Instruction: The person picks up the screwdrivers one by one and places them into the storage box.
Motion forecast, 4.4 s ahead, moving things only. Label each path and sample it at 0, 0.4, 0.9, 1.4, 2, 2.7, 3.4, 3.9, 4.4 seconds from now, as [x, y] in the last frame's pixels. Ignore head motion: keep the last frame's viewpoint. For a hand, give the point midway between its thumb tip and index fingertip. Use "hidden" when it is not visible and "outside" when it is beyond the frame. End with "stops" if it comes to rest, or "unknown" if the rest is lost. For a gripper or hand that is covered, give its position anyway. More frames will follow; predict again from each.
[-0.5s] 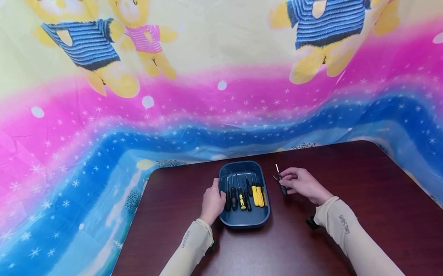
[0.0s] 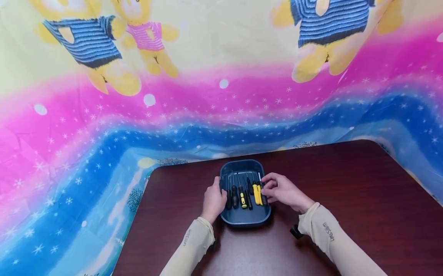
black-handled screwdriver with silver shaft: [262, 190] [253, 198] [253, 206] stops
small black screwdriver: [282, 183] [282, 183] [282, 183] [282, 183] [282, 183] [281, 181] [281, 180] [277, 176] [263, 172]
right hand: [264, 187] [255, 193] [254, 199] [255, 200] [256, 196] [282, 175] [284, 181] [279, 177] [263, 171]

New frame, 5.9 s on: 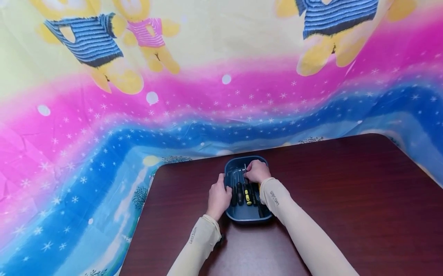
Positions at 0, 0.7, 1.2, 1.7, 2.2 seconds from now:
small black screwdriver: [247, 173] [247, 179] [249, 182] stops
right hand: [248, 175] [253, 176] [251, 169] [259, 165] [267, 170]

